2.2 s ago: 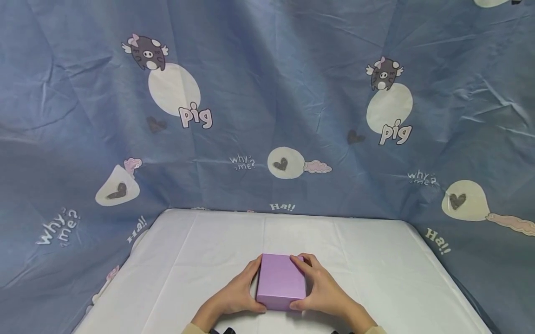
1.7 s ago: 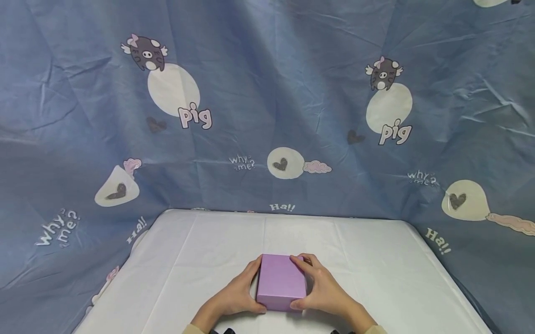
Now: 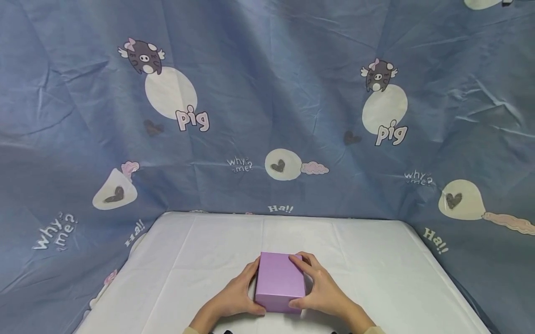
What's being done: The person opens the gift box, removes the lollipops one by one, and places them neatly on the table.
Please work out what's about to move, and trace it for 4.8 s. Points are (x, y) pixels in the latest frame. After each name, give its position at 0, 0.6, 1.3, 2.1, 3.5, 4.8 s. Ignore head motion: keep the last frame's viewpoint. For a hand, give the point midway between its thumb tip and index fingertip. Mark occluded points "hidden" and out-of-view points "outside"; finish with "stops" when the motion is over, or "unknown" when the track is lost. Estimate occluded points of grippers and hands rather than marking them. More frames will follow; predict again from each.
purple gift box lid: (280, 276) (281, 273) (280, 269) (264, 261) (231, 244) (212, 243)
left hand: (260, 281) (257, 275) (255, 267) (240, 258) (205, 250) (182, 257)
right hand: (284, 278) (284, 275) (283, 272) (277, 266) (255, 250) (231, 252)

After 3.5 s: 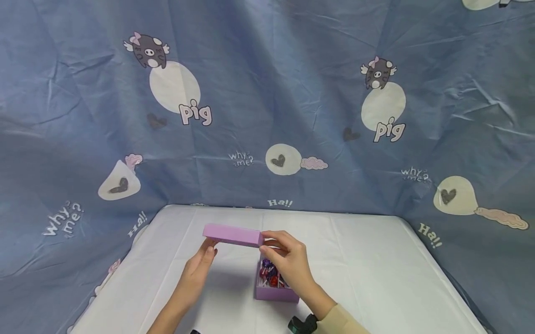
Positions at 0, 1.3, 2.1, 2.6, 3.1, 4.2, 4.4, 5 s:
purple gift box lid: (233, 235) (213, 234) (208, 241) (207, 249) (203, 256) (205, 266) (205, 265) (208, 262)
left hand: (208, 240) (185, 247) (178, 251) (177, 258) (174, 264) (177, 271) (177, 271) (169, 261)
right hand: (256, 241) (233, 243) (223, 253) (221, 261) (216, 269) (217, 278) stops

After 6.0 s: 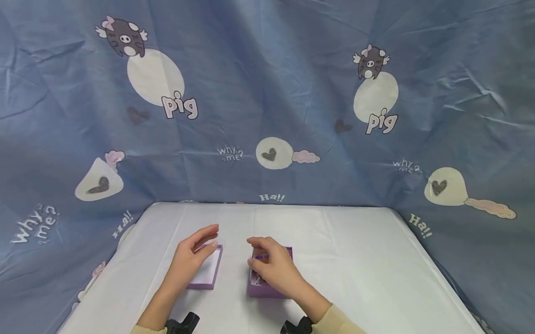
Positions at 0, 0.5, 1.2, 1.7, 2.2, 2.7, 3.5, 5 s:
purple lollipop: hidden hidden hidden hidden hidden hidden (280, 262) (284, 248)
left hand: (212, 234) (240, 245) (249, 260) (250, 262) stops
right hand: (242, 250) (267, 243) (270, 254) (272, 261) (276, 264) (279, 262) (279, 256) (287, 244)

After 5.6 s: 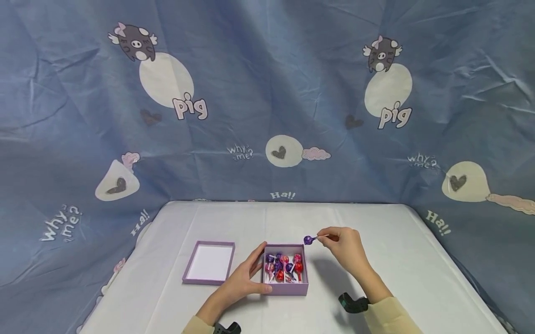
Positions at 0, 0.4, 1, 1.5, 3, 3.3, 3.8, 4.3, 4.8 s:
purple lollipop: (309, 239) (323, 239) (323, 237) (323, 237) stops
right hand: (313, 237) (326, 236) (328, 237) (327, 242) (316, 255) (317, 255) (318, 253) (322, 248) (315, 246)

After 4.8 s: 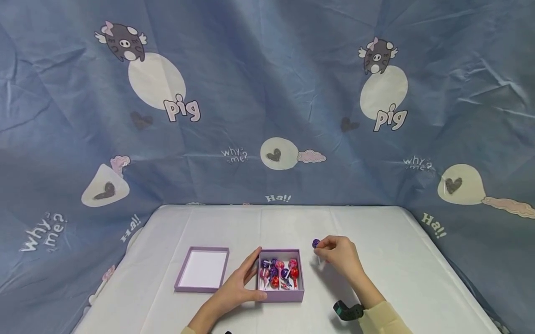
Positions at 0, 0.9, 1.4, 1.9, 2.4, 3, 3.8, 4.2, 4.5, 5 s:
right hand: (311, 250) (294, 251) (279, 251) (264, 257) (259, 261) (258, 262) (259, 262) (260, 257) (262, 253) (263, 250)

